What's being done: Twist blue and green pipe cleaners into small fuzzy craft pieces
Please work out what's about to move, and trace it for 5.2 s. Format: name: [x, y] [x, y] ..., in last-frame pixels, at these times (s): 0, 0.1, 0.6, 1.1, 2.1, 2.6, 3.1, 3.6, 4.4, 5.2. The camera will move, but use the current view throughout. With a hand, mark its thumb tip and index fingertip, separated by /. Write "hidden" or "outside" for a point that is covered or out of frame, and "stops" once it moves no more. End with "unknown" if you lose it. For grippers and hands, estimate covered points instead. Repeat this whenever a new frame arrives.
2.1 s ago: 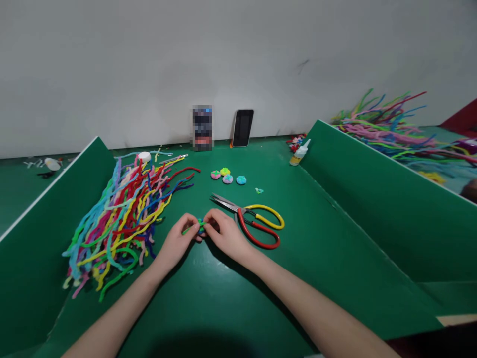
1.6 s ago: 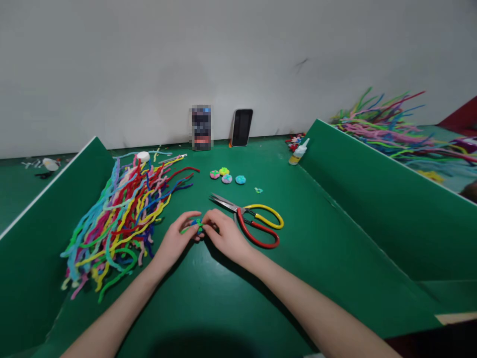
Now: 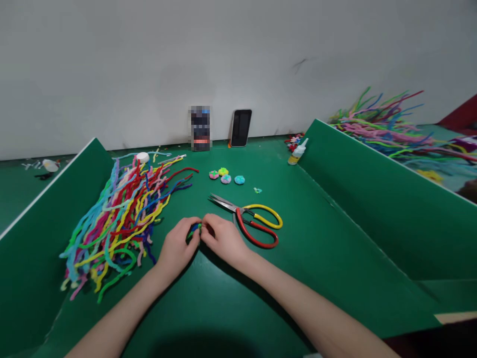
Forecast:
left hand: [197, 230]/[203, 223] [198, 231]/[205, 225] [198, 226]/[197, 222] [199, 227]/[198, 222] [196, 228]/[202, 226] [198, 234]/[205, 231] [197, 228]/[194, 226] stops
right hand: [204, 229]/[203, 234] [205, 229]/[206, 234] [203, 228]/[197, 227] [201, 231]/[195, 227] [202, 225]/[204, 228] [205, 228]/[206, 234] [204, 226]/[196, 227] [204, 232]/[192, 229] [201, 230]/[198, 230] [201, 225]/[201, 230]

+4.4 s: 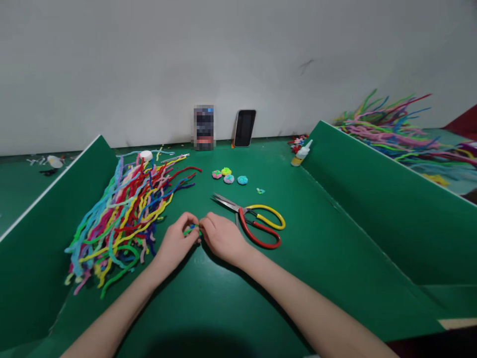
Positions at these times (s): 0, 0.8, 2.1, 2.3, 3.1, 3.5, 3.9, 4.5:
left hand: [198, 229]/[198, 226] [198, 226]/[199, 226] [200, 222]/[198, 221] [199, 225]/[197, 224] [199, 223]/[196, 222] [195, 218]/[189, 214] [199, 222]/[196, 214] [201, 224]/[197, 216]
right hand: [203, 228]/[200, 228] [204, 224]/[204, 229] [207, 222]/[198, 214] [207, 224]/[195, 217] [206, 226]/[194, 215] [202, 229]/[195, 222] [202, 227]/[194, 227] [204, 219]/[203, 223]

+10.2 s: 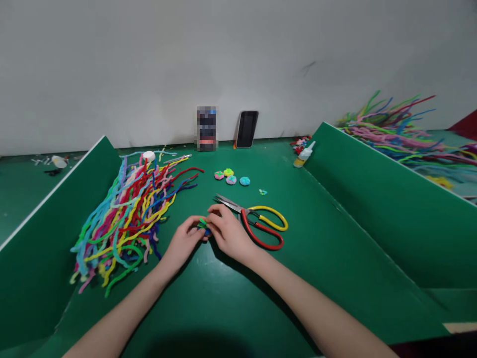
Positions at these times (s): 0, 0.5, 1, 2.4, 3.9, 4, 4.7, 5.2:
right hand: [210, 223]/[204, 223] [209, 221]/[205, 225] [208, 224]/[206, 228] [207, 228]/[203, 232] [206, 228]/[203, 229] [206, 229]/[205, 231] [208, 229]/[213, 234] [208, 226]/[202, 226]

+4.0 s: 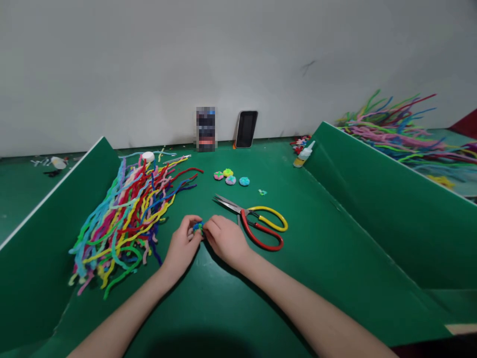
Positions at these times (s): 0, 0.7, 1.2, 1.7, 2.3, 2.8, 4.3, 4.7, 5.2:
left hand: [201, 231]/[201, 221] [203, 233]/[213, 226] [201, 227]/[199, 219] [201, 230]/[201, 219] [195, 225]/[197, 215] [199, 228]/[203, 219] [200, 231]/[203, 223] [200, 229]/[202, 221] [201, 229]/[208, 221]

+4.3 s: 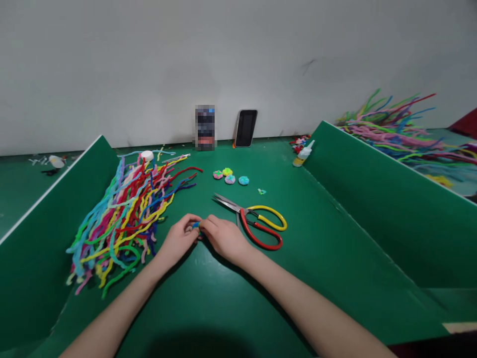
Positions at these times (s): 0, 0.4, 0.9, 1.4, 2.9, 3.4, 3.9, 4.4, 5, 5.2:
left hand: [199, 230]/[202, 222] [199, 228]/[201, 221] [200, 228]/[207, 220] [200, 226]/[203, 218] [206, 225]/[203, 217] [202, 220]/[198, 213] [202, 221]/[202, 215] [204, 223]/[202, 216] [206, 230]/[206, 220] [206, 229]/[204, 219]
right hand: [204, 231]/[200, 230] [204, 228]/[201, 226] [206, 225]/[209, 230] [206, 223]/[207, 224] [208, 220]/[205, 218] [205, 226]/[202, 226] [203, 227]/[200, 226] [207, 226]/[201, 226] [210, 224]/[202, 228] [209, 222]/[203, 228]

